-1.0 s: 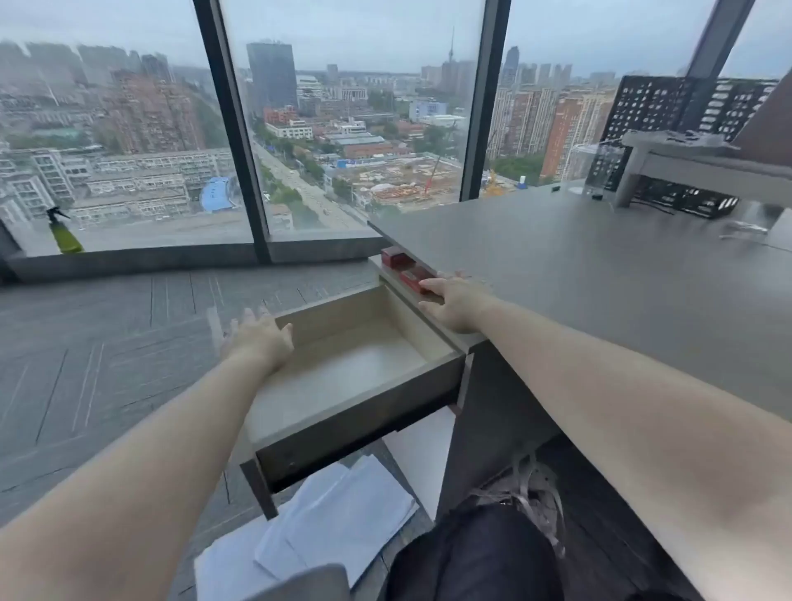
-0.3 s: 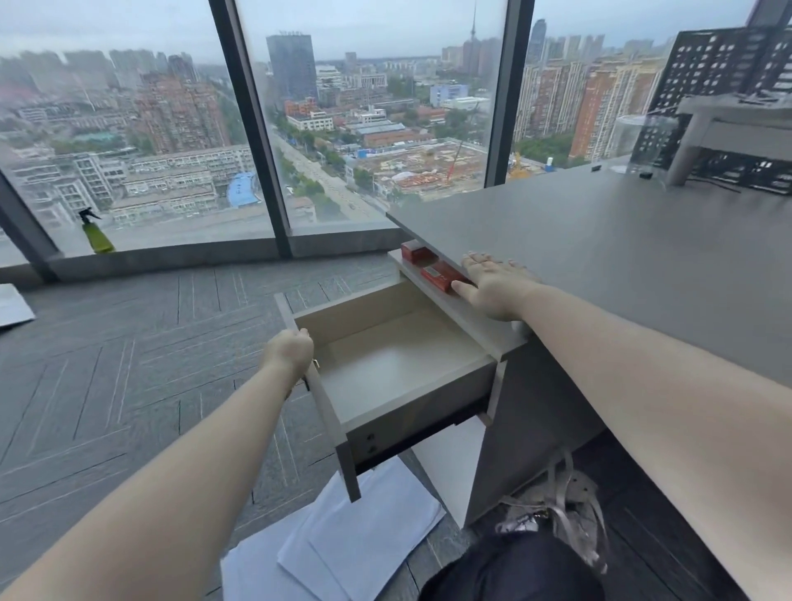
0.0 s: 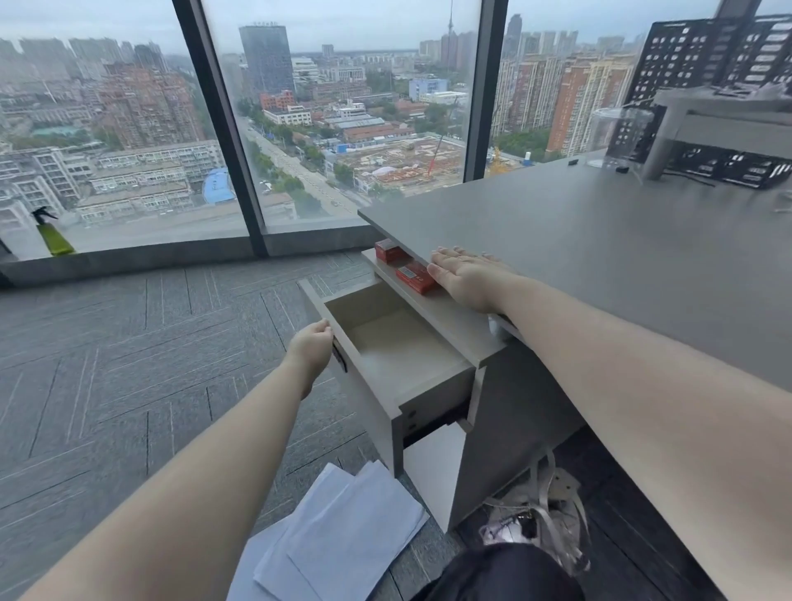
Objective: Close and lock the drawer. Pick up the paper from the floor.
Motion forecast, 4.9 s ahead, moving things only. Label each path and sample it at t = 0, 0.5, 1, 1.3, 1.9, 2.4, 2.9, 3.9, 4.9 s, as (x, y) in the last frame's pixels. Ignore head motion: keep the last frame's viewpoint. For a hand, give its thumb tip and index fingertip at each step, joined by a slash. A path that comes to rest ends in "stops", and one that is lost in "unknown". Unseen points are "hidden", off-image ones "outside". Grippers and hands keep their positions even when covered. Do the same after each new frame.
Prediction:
gray wooden drawer: (381, 359) (416, 338) stops
small metal key: (313, 360) (359, 336) (398, 315) stops
stack of white paper: (334, 535) (334, 535) (334, 535) (334, 535) (334, 535) (334, 535) (334, 535) (316, 563) (326, 530)
left hand: (328, 334)/(332, 324) (393, 330)/(402, 309) (390, 330)/(394, 308) (394, 317)/(394, 323) (390, 314)/(391, 323) (375, 338)/(366, 327) (304, 386)/(301, 387) outside (287, 534)/(291, 527)
right hand: (432, 265)/(434, 250) (429, 250)/(425, 237) (429, 246)/(424, 235) (429, 247)/(424, 235) (428, 246)/(423, 234) (428, 247)/(423, 235) (339, 319)/(351, 334) (373, 538)/(411, 541) (352, 524)/(370, 505)

